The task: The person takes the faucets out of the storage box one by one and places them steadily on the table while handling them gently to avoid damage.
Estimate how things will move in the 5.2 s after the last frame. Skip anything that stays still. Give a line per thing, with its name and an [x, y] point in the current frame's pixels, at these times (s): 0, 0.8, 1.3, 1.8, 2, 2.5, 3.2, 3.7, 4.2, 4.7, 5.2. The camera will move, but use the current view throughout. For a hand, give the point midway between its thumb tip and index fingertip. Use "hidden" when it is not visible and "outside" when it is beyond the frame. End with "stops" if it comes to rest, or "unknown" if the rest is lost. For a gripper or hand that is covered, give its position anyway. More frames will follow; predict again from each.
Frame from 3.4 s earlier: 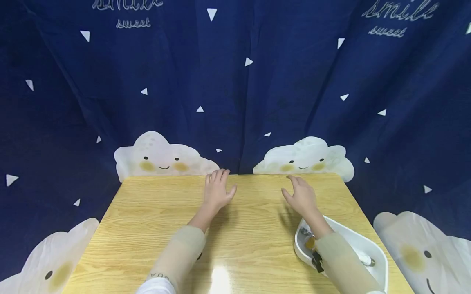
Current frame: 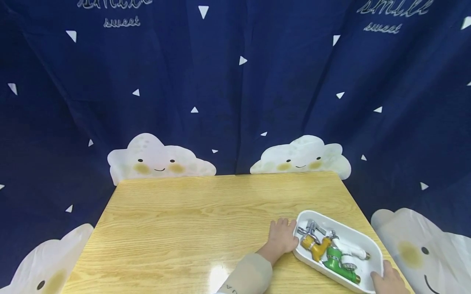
white plastic storage box: [339, 251] [321, 236] [307, 227] [296, 220] [292, 218] [286, 216] [278, 215] [272, 215] stops
yellow faucet: [316, 248] [304, 238] [293, 232] [282, 226] [278, 225] [273, 223] [265, 221] [260, 222] stops
chrome faucet: [310, 229] [293, 222] [282, 217] [271, 213] [268, 212] [263, 211] [255, 209] [250, 209] [248, 210] stops
left hand: [298, 228] [284, 225] [274, 222] [263, 220] [260, 220] [254, 219] [246, 217] [241, 217] [238, 219] [238, 219] [244, 209]
right hand: [380, 270] [359, 239] [344, 226] [330, 215] [326, 213] [319, 211] [310, 210] [306, 210] stops

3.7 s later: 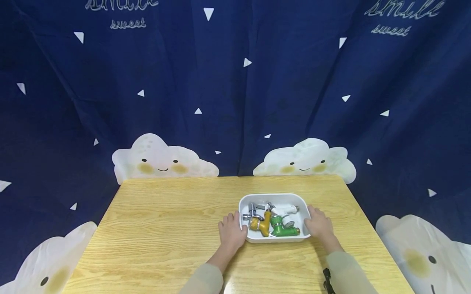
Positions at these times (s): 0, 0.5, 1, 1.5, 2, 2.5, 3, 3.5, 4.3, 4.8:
left hand: [243, 219] [240, 221] [240, 221] [246, 211] [261, 212] [265, 217] stops

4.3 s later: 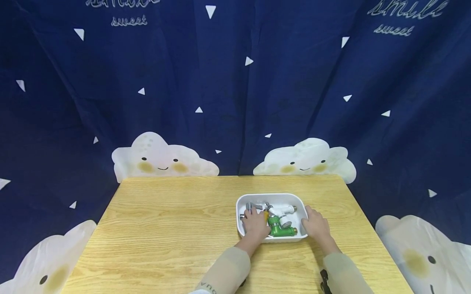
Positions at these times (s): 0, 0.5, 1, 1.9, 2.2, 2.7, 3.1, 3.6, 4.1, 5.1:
yellow faucet: [263, 220] [262, 219] [262, 214] [245, 194] [236, 189] [220, 193] [216, 200] [214, 204] [216, 206] [218, 208]
left hand: [267, 221] [266, 219] [267, 212] [249, 192] [240, 187] [225, 190] [220, 198] [218, 202] [220, 204] [221, 207]

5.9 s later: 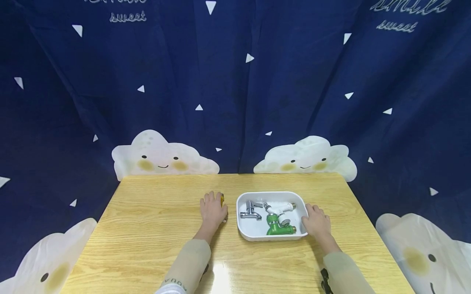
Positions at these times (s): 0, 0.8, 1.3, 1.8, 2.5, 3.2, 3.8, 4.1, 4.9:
chrome faucet: [250, 211] [250, 211] [250, 211] [250, 211] [258, 216] [259, 221] [259, 221] [260, 219] [258, 205]
left hand: [225, 198] [255, 199] [262, 207] [264, 213] [262, 216] [261, 219] [260, 220] [262, 216] [263, 202]

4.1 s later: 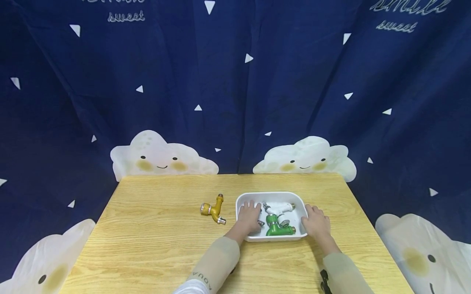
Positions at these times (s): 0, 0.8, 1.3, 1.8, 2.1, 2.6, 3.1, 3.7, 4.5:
chrome faucet: [259, 220] [258, 207] [251, 194] [233, 189] [220, 187] [202, 189] [188, 196] [181, 206] [177, 209]
left hand: [261, 216] [263, 203] [255, 191] [236, 185] [224, 184] [206, 186] [192, 193] [186, 203] [180, 208]

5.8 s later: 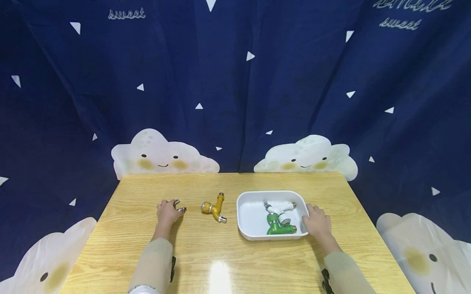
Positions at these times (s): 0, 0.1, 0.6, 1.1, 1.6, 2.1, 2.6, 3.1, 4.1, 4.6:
left hand: [181, 206] [181, 206] [184, 201] [205, 187] [230, 186] [252, 191] [268, 201] [277, 213] [282, 223] [279, 223]

